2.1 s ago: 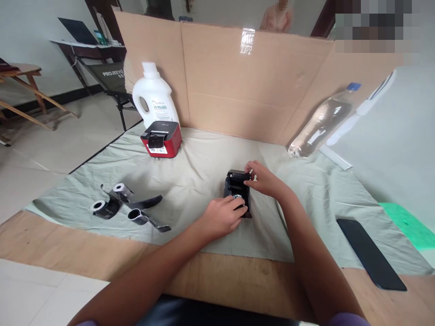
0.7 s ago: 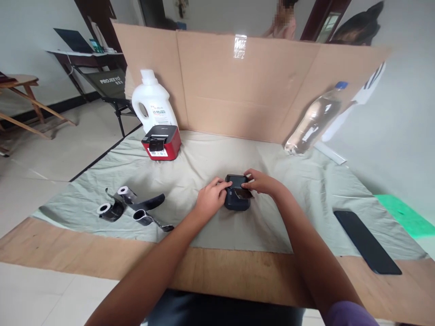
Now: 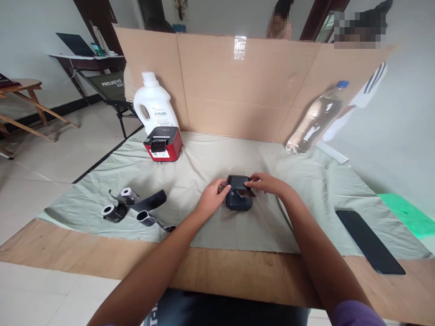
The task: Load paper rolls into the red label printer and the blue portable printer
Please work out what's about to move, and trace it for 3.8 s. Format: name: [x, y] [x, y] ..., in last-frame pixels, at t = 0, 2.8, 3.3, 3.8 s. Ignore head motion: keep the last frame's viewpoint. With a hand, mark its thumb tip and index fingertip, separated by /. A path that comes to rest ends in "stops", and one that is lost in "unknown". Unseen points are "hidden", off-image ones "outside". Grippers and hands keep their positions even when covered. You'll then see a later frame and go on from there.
dark blue portable printer: [239, 194] [315, 167] stops
left hand: [229, 186]/[229, 182] [315, 168]/[309, 158] unknown

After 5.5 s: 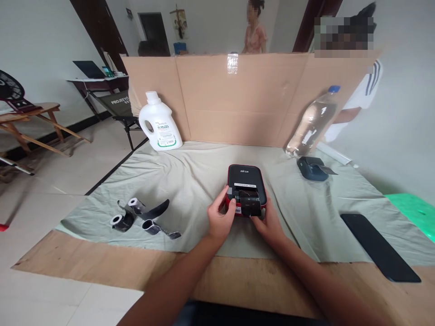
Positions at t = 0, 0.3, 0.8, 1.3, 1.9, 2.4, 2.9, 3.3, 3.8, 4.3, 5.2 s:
black paper roll with white core: hidden hidden hidden hidden hidden hidden hidden [243, 183] [227, 175] [136, 181] hidden
left hand: [233, 199]/[228, 186] [231, 199]/[230, 191] [227, 200]/[228, 192] [221, 190]/[226, 195] [227, 194]/[227, 193] [226, 193]/[227, 191] [225, 194]/[228, 191] [226, 194]/[228, 191] [223, 190]/[230, 189] [225, 188]/[230, 186] [222, 188]/[228, 186]
right hand: [250, 211]/[261, 188] [250, 211]/[260, 187] [245, 212]/[260, 186] [244, 212]/[258, 185] [241, 211]/[259, 181] [245, 210]/[256, 182] [244, 176]/[237, 177] [240, 185]/[238, 188] [215, 172]/[217, 162] [126, 184]/[132, 180] [119, 206]/[109, 211]

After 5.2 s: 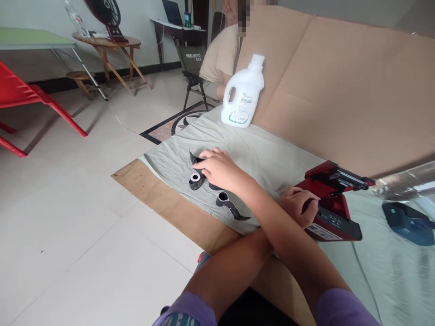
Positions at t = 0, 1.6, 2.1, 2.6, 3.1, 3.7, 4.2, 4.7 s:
red label printer: [331, 208] [333, 210] [336, 208] [345, 211] [355, 214] [351, 215] [353, 219] [342, 217]
black paper roll with white core: [196, 181] [196, 181] [237, 170] [352, 198] [333, 206] [342, 215] hidden hidden
right hand: [206, 168]/[195, 168] [207, 188]/[206, 177] [242, 179]/[243, 165] [365, 197]/[352, 187] [338, 203]/[325, 196] [374, 191]/[366, 198] [362, 215]/[361, 212] [357, 217]/[353, 202]

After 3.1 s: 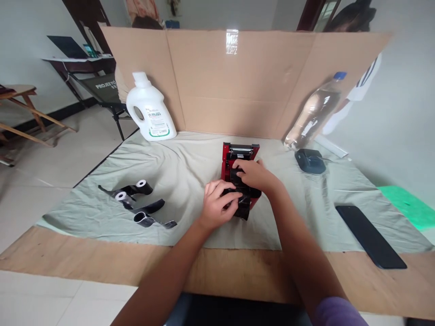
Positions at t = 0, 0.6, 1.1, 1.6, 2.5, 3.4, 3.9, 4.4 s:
red label printer: [239, 179] [240, 180] [240, 184] [241, 184] [241, 184] [203, 159] [150, 142] [151, 141]
left hand: [233, 198]/[241, 195] [228, 201]/[244, 196] [230, 203]/[245, 200] [221, 182]/[227, 174] [225, 181]/[226, 179] [191, 162]/[194, 163] unknown
right hand: [242, 172]/[234, 171] [253, 153]/[255, 160] [256, 175]/[256, 172] [256, 177]/[256, 166] [257, 195]/[256, 179] [210, 187]/[227, 152] [154, 155]/[167, 137] [204, 172]/[202, 161]

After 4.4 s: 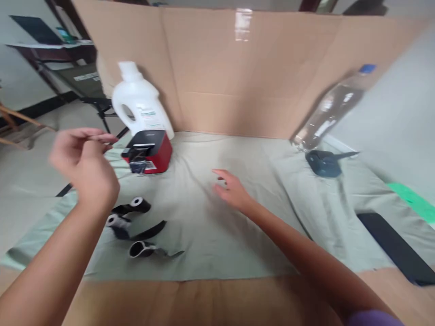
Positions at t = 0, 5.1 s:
left hand: [98, 136]/[102, 134] [233, 163]/[232, 156]

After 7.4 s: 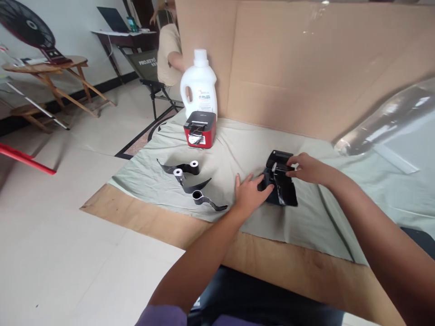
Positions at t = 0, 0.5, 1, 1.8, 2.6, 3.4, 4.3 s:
dark blue portable printer: [279, 181] [278, 179] [278, 176] [279, 166] [282, 182] [278, 180] [277, 184]
black paper roll with white core: [284, 169] [204, 165] [202, 169] [201, 174] stops
thin black paper roll with wide hollow core: [198, 197] [198, 197] [198, 197] [237, 171] [280, 174] [282, 173] hidden
right hand: [285, 174]/[286, 169] [210, 165]/[199, 165] [179, 167]/[181, 169] [241, 172]/[246, 168] [290, 172]/[281, 169] [291, 161]/[292, 153] [284, 178]/[277, 168]

